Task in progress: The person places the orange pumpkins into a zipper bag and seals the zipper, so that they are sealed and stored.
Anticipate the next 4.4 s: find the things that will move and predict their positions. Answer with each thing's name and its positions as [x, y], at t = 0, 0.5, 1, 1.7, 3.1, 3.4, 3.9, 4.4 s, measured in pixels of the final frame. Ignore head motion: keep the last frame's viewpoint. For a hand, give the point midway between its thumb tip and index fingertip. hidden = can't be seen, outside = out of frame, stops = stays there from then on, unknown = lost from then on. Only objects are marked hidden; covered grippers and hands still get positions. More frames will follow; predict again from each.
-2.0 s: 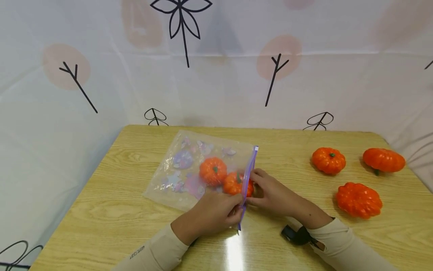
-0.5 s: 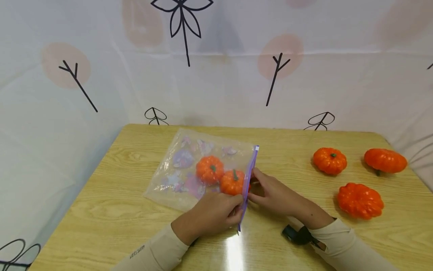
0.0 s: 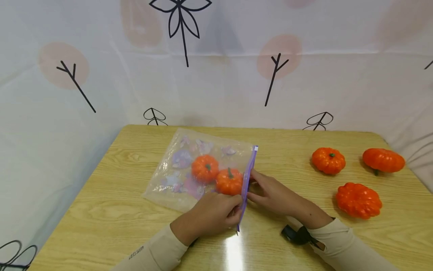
right hand: [248, 184] [248, 185] [247, 189] [247, 187] [286, 161] [301, 152] [311, 148] [315, 146]

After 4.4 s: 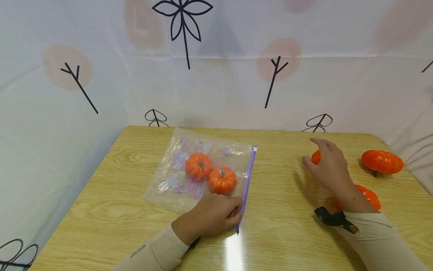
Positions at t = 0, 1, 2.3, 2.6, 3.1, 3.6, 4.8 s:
small orange pumpkin: [327, 162] [325, 161] [306, 166] [301, 168] [296, 171] [290, 168] [267, 178]
right hand: [314, 148] [320, 146] [304, 156] [299, 161] [293, 166] [289, 166] [268, 178]

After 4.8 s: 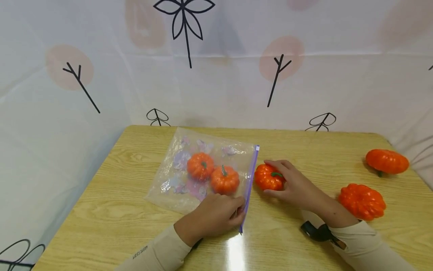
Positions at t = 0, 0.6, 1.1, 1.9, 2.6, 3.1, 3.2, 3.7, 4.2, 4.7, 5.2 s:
small orange pumpkin: [270, 178] [262, 185] [258, 190] [255, 190] [251, 190] [248, 192] [247, 191] [245, 190] [244, 190] [243, 189] [241, 188]
right hand: [271, 178] [264, 184] [261, 189] [259, 190] [257, 192] [258, 191] [258, 190] [257, 191] [255, 191] [255, 190] [258, 192]

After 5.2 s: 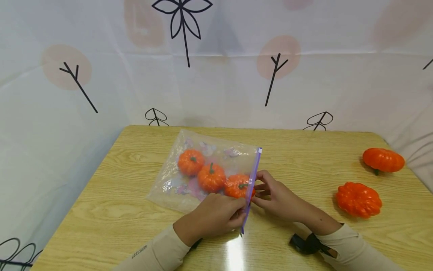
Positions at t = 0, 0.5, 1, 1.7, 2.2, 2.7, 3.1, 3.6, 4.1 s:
small orange pumpkin: [191, 163] [189, 161] [185, 157] [181, 156] stops
small orange pumpkin: [211, 178] [209, 177] [203, 173] [198, 171] stops
small orange pumpkin: [239, 187] [236, 187] [228, 185] [227, 185] [224, 184] stops
right hand: [257, 191] [256, 195] [253, 194] [253, 192] [252, 196] [251, 197] [254, 195] [264, 185] [267, 183]

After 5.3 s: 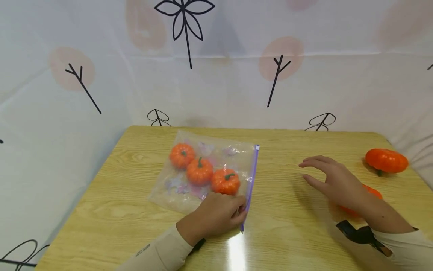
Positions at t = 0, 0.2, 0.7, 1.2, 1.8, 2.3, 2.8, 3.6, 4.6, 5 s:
small orange pumpkin: [361, 201] [361, 201] [361, 201] [347, 195] [315, 186] [302, 183] [291, 176] [272, 179] [263, 186] [262, 186]
right hand: [310, 174] [324, 179] [341, 194] [333, 192] [305, 184] [296, 178] [287, 170] [272, 174] [267, 183] [266, 184]

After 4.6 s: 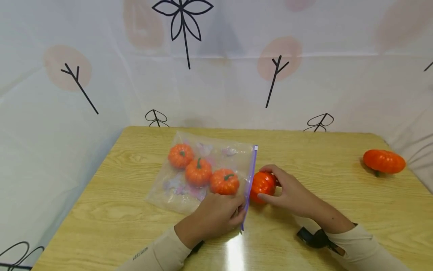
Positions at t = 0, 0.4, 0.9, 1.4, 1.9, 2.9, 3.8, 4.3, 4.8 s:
small orange pumpkin: [262, 187] [261, 187] [258, 184] [258, 181] [257, 180] [254, 177] [253, 177] [250, 175] [242, 171]

